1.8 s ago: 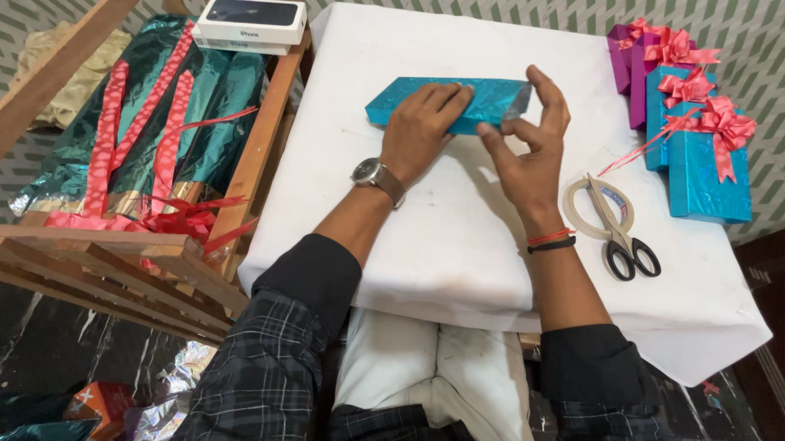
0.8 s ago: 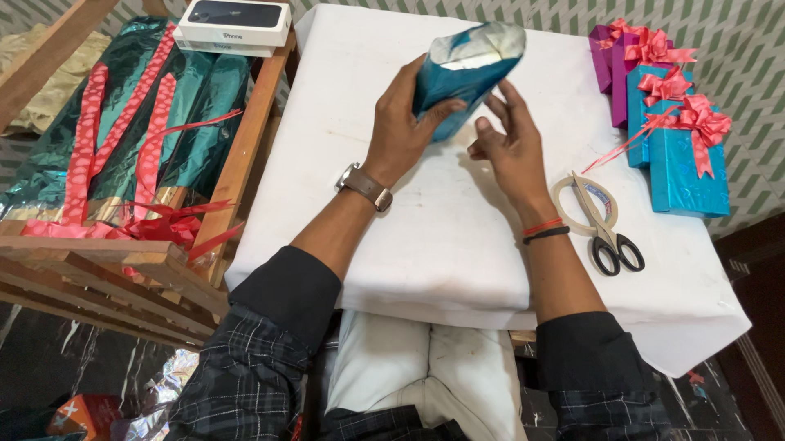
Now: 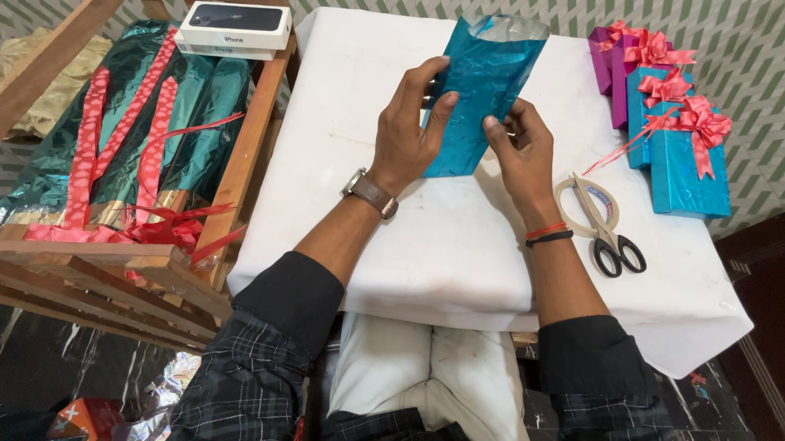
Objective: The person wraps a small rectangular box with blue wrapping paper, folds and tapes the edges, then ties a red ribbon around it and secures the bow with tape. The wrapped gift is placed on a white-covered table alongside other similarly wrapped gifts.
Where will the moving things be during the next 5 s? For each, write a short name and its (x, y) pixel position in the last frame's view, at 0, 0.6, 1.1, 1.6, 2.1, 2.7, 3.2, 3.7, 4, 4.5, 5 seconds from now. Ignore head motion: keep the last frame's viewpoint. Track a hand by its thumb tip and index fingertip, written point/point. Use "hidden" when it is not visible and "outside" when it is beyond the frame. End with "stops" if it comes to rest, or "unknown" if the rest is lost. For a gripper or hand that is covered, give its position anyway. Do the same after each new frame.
box wrapped in shiny blue paper: (481, 98) (486, 98) (475, 104) (473, 115) (491, 100) (497, 112) (501, 135) (514, 154) (505, 159) stops
left hand: (455, 96)/(444, 61) (470, 105)/(469, 69) (467, 117)/(493, 95) (469, 129)/(507, 109) (459, 97)/(463, 64) (477, 103)/(481, 78) (486, 113)/(493, 93) (497, 151)/(507, 123) (496, 152)/(506, 133) (498, 159)/(508, 138) (501, 158)/(507, 139)
right hand: (488, 120)/(492, 102) (521, 112)/(563, 71) (524, 91)/(531, 104) (523, 112)/(530, 128) (537, 106)/(522, 93) (530, 117)/(543, 91) (539, 130)/(547, 106) (548, 168)/(574, 140) (545, 172)/(573, 133) (551, 175)/(589, 127) (551, 165)/(572, 133)

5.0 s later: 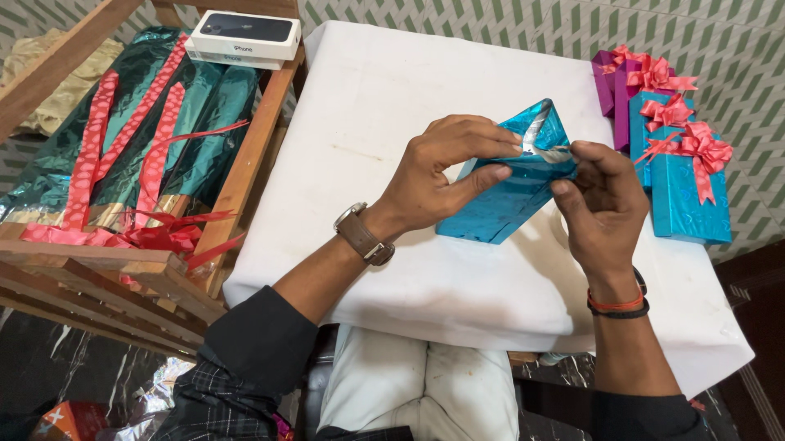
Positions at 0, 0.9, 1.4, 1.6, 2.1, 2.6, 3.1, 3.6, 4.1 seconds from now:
left hand: (507, 177)/(514, 158) (511, 181)/(514, 166) (508, 170)/(513, 154) (510, 176)/(515, 157) (490, 191)/(488, 130) (484, 177)/(496, 145) (490, 167)/(506, 145) (496, 162)/(508, 145) (501, 150)/(507, 149)
right hand: (556, 184)/(578, 154) (561, 170)/(570, 161) (656, 151)/(653, 125) (578, 181)/(579, 160) (567, 184)/(575, 161) (564, 181)/(573, 163) (560, 174)/(565, 157) (557, 168)/(559, 151) (564, 157)/(561, 146)

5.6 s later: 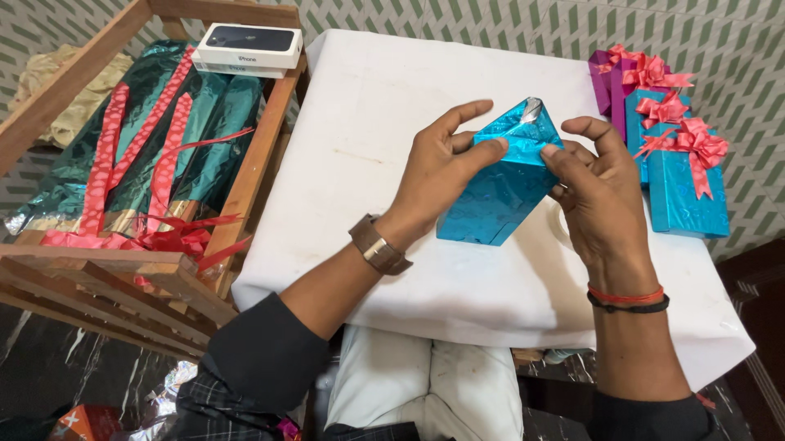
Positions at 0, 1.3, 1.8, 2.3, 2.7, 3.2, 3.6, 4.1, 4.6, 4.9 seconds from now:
box wrapped in shiny blue paper: (504, 179) (503, 188) (502, 189) (503, 191) (501, 195) (500, 197) (505, 200) (516, 188) (507, 140) (507, 137)
left hand: (500, 145)/(491, 106) (501, 144)/(505, 139) (504, 145)/(511, 133) (507, 150)/(511, 143) (504, 156)/(509, 149) (499, 167)/(505, 163) (519, 208)/(543, 141) (525, 158)/(526, 154) (517, 107)/(526, 93) (511, 106)/(526, 89)
right hand: (550, 153)/(567, 125) (555, 149)/(543, 143) (551, 145)/(541, 138) (556, 153)/(543, 151) (563, 159)/(550, 165) (575, 150)/(552, 160) (573, 147)/(549, 156) (497, 211)/(501, 188) (486, 165)/(499, 137) (481, 176)/(501, 141)

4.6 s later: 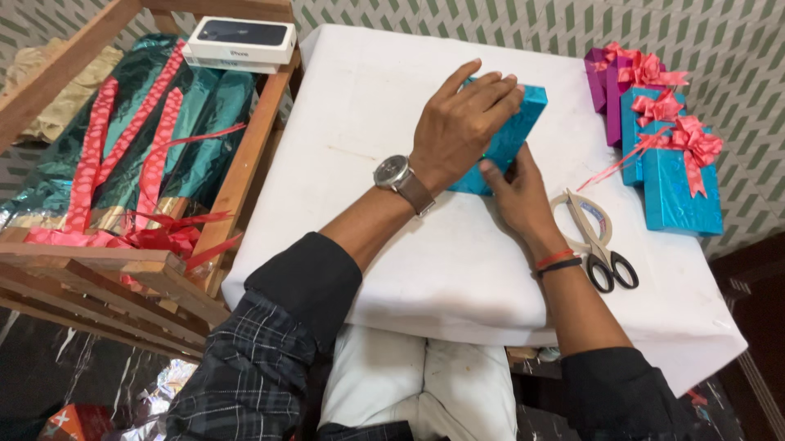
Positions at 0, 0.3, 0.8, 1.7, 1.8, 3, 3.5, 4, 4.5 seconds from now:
black-handled scissors: (596, 247) (596, 247) (596, 247) (596, 247) (589, 234) (581, 228) (517, 184) (516, 195) (501, 218)
roll of clear tape: (579, 222) (579, 222) (579, 222) (579, 222) (573, 217) (585, 181) (556, 141) (544, 152) (510, 171)
left hand: (510, 103)/(520, 89) (504, 103)/(520, 85) (512, 124)/(521, 91) (508, 135)/(510, 112) (507, 133)/(507, 116) (501, 128)/(509, 114) (505, 141)/(519, 107) (507, 133)/(509, 117) (512, 135)/(510, 117)
right hand: (480, 162)/(493, 134) (475, 173)/(495, 138) (479, 175)/(501, 135) (525, 196)/(544, 169) (565, 207)/(581, 190) (558, 211)/(572, 204) (516, 178)/(529, 159) (507, 187)/(516, 170) (490, 210)/(496, 193)

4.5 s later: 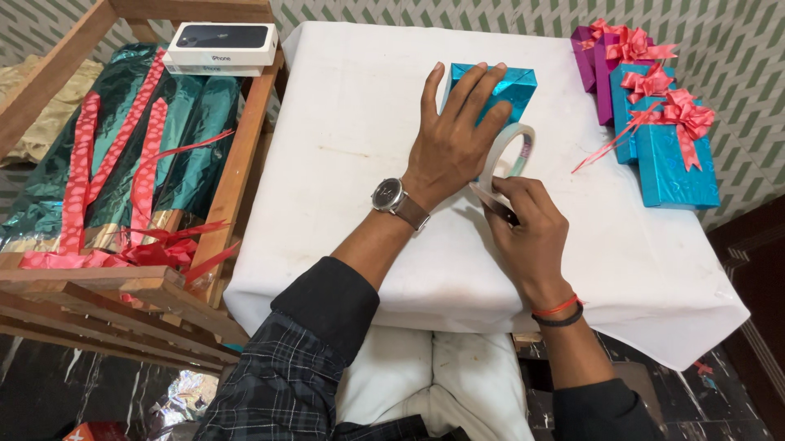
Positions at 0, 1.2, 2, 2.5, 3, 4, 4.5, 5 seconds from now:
black-handled scissors: (500, 208) (567, 197) (526, 178) (565, 178) (537, 234) (530, 208) (527, 210) (561, 215)
roll of clear tape: (507, 162) (500, 172) (496, 179) (500, 170) (501, 169) (491, 179) (494, 171) (529, 183)
left hand: (508, 125)/(504, 107) (520, 134)/(499, 116) (520, 138)/(500, 119) (518, 134)/(498, 122) (516, 134)/(496, 123) (519, 137)/(496, 124) (506, 120)/(500, 114) (503, 124)/(502, 112)
right hand: (490, 201)/(494, 183) (576, 183)/(559, 170) (525, 205)/(539, 166) (540, 190)/(549, 173) (571, 253)/(509, 224) (580, 214)/(508, 206) (574, 218)/(504, 208) (539, 222)/(535, 209)

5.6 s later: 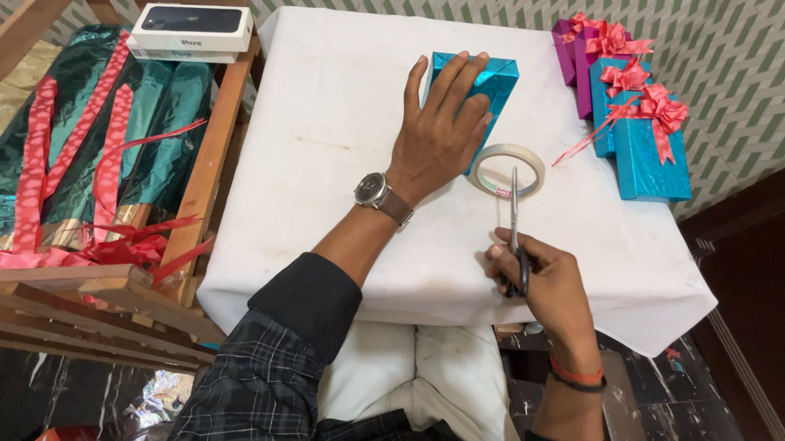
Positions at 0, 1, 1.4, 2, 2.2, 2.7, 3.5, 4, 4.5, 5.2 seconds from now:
black-handled scissors: (515, 240) (578, 231) (562, 195) (571, 203) (570, 205) (571, 209) (540, 205) stops
roll of clear tape: (508, 173) (584, 222) (585, 189) (580, 190) (573, 190) (551, 189) stops
left hand: (487, 114)/(482, 105) (491, 113)/(482, 108) (489, 115)/(483, 108) (494, 115)/(485, 112) (494, 115)/(484, 112) (511, 134)/(485, 112) (509, 142)/(480, 113) (518, 131)/(491, 105) (511, 133)/(486, 112) (477, 117)/(480, 107)
right hand: (493, 248)/(493, 236) (549, 249)/(573, 243) (536, 218)/(570, 221) (582, 226)/(580, 214) (585, 224)/(584, 215) (561, 240)/(584, 199) (540, 186)/(554, 157) (499, 162)/(514, 139) (505, 155)/(513, 137) (567, 82)/(562, 40)

